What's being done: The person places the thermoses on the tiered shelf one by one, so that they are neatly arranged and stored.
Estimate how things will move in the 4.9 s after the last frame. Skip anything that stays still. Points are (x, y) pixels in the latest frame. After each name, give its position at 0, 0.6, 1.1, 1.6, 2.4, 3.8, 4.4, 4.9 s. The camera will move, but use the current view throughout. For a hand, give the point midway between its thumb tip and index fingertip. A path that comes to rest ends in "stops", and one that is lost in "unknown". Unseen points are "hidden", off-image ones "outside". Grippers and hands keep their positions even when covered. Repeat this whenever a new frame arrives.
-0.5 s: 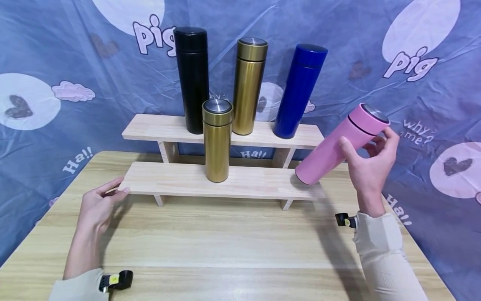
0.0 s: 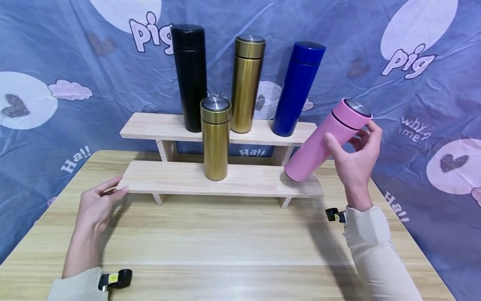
pink thermos: (328, 140) (309, 137) (300, 136) (288, 138) (275, 139) (272, 139) stops
right hand: (350, 125) (330, 122) (320, 119) (306, 121) (288, 123) (284, 124) stops

